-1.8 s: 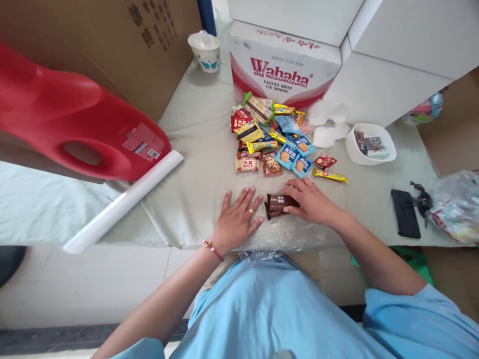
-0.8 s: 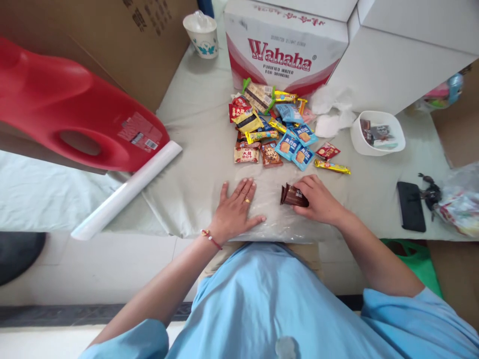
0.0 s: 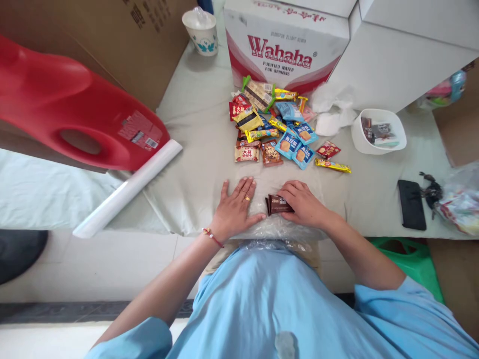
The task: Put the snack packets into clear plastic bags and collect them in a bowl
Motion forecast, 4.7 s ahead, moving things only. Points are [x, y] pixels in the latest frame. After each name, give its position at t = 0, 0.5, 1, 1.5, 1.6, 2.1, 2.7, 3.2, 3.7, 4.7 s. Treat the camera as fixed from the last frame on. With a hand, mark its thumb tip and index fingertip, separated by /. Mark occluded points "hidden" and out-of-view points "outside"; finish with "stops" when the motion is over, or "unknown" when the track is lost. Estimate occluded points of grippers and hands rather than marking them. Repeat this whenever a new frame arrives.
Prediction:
clear plastic wrap: [283, 219] [283, 219] [283, 219] [278, 210] [278, 210] [271, 197] [277, 190] [273, 194] [279, 202] [289, 201]
right hand: [280, 213]/[275, 197] [276, 214]/[271, 197] [273, 216]/[272, 196] [309, 228]/[311, 202] [310, 219]/[307, 208] [302, 187]/[302, 186] [280, 174]/[280, 166] [289, 200]/[277, 198] [282, 218]/[265, 210] [305, 207]/[304, 195]

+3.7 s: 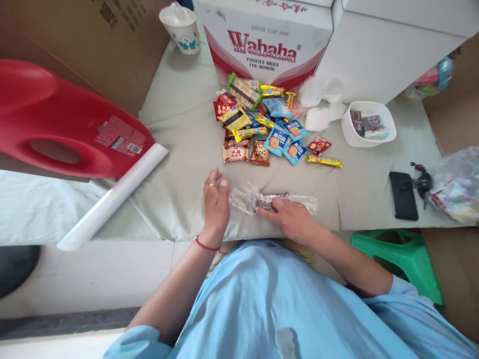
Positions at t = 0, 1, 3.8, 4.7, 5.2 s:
brown snack packets: [271, 201] [282, 201] [370, 124] [372, 129] [374, 133]
clear plastic wrap: [269, 201] [281, 201] [370, 123] [372, 128] [374, 132]
clear plastic wrap: [332, 91] [332, 91] [332, 91] [344, 72] [270, 200]
left hand: [228, 183]/[224, 172] [274, 219]/[278, 200] [222, 209]/[226, 201] [222, 210]/[226, 207] [263, 189]/[273, 197]
right hand: [274, 217]/[257, 210] [297, 204]/[296, 193] [368, 127]/[360, 127] [350, 76]/[342, 91] [273, 207]/[276, 219]

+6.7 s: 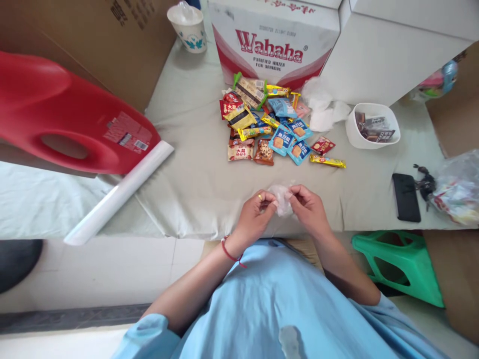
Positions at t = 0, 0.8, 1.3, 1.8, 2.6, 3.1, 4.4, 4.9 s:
clear plastic wrap: [281, 199] [268, 192] [258, 198] [258, 200] [266, 196] [263, 198] [272, 205] [272, 205]
yellow and black snack packet: [240, 118] [240, 118] [240, 118] [240, 118] [240, 118] [240, 118] [238, 117] [285, 148]
left hand: [277, 202]/[275, 205] [260, 189]/[253, 191] [239, 179]/[235, 186] unknown
right hand: [289, 192]/[286, 196] [284, 206]/[280, 207] [295, 212]/[295, 198] [283, 189]/[284, 195] [308, 141]/[308, 142] [306, 180]/[305, 172] [254, 117]/[256, 111] [286, 134]/[290, 134]

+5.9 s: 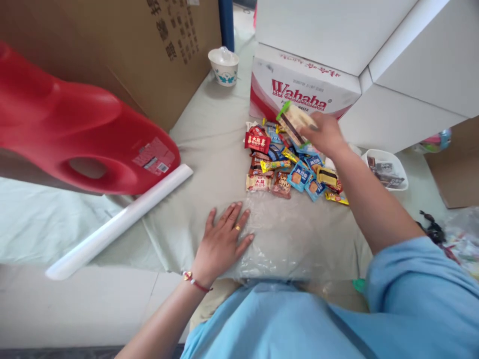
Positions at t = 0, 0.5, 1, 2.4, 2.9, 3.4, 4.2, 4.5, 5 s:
clear plastic wrap: [284, 237] [284, 237] [284, 237] [279, 249] [283, 226] [277, 220] [290, 215] [285, 224] [292, 229]
beige snack packet with green ends: [296, 124] [283, 229] [284, 224] [288, 230] [288, 230] [283, 228] [289, 227] [287, 224] [285, 225]
left hand: [250, 234]/[250, 210] [251, 234]/[250, 209] [250, 234]/[249, 209] [233, 266]/[254, 252] [255, 215]/[249, 221] [245, 218]/[239, 204] [277, 234]/[287, 224] [271, 236]/[280, 230] [261, 216]/[250, 207]
right hand: [293, 130]/[298, 127] [287, 230]/[282, 216] [287, 237]/[283, 216] [313, 293]/[307, 268] [322, 224]/[319, 226] [287, 234]/[278, 226] [291, 198]/[288, 201] [284, 240]/[277, 236] [279, 246]/[265, 238]

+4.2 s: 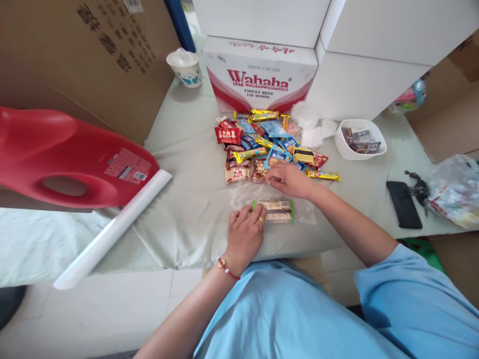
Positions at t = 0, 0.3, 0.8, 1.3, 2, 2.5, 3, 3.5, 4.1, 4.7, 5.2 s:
clear plastic wrap: [273, 199] [269, 209] [278, 213] [288, 213] [276, 210] [269, 209] [271, 210] [270, 211] [306, 193] [360, 123] [354, 130]
beige snack packet with green ends: [273, 210] [271, 209] [270, 210] [276, 210] [275, 210] [269, 209] [271, 213] [270, 212] [306, 192] [359, 123] [353, 130]
left hand: [260, 219]/[270, 208] [255, 222]/[264, 214] [244, 205]/[234, 199] [272, 220]/[274, 215] [272, 231]/[281, 218] [242, 237]/[255, 222] [253, 223]/[251, 211] [264, 220]/[260, 205] [269, 219]/[267, 215] [233, 233]/[235, 230] [233, 233]/[237, 229]
right hand: [268, 183]/[267, 186] [268, 222]/[262, 221] [265, 230]/[252, 225] [272, 233]/[261, 231] [285, 208]/[288, 211] [270, 229]/[264, 210] [281, 204]/[271, 203] [279, 219]/[269, 208] [311, 194]/[305, 188] [360, 115]/[361, 119] [362, 120]/[365, 121]

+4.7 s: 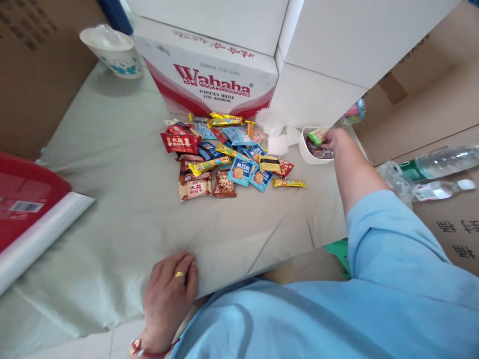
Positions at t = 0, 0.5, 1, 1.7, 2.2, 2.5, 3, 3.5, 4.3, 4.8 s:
crumpled clear plastic sheets: [277, 145] [277, 145] [283, 142] [245, 231] [246, 239] [286, 156] [258, 125] stops
small clear plastic sheet: hidden hidden hidden hidden hidden [213, 255] [213, 249] [216, 247] [242, 242] [229, 245]
left hand: [191, 264]/[194, 259] [191, 264]/[197, 258] [189, 268]/[196, 264] [219, 238]/[215, 241] [215, 247]/[210, 252] [209, 258]/[207, 256] [209, 254]/[212, 244] [209, 250]/[207, 236] [232, 253]/[237, 253] [189, 232]/[190, 241]
right hand: [319, 126]/[320, 129] [320, 131]/[323, 132] [289, 143]/[291, 145] [267, 219]/[270, 222] [275, 221]/[279, 224] [308, 165]/[312, 170] [223, 262]/[221, 247] [229, 260]/[229, 239] [253, 236]/[253, 234] [250, 240]/[252, 237]

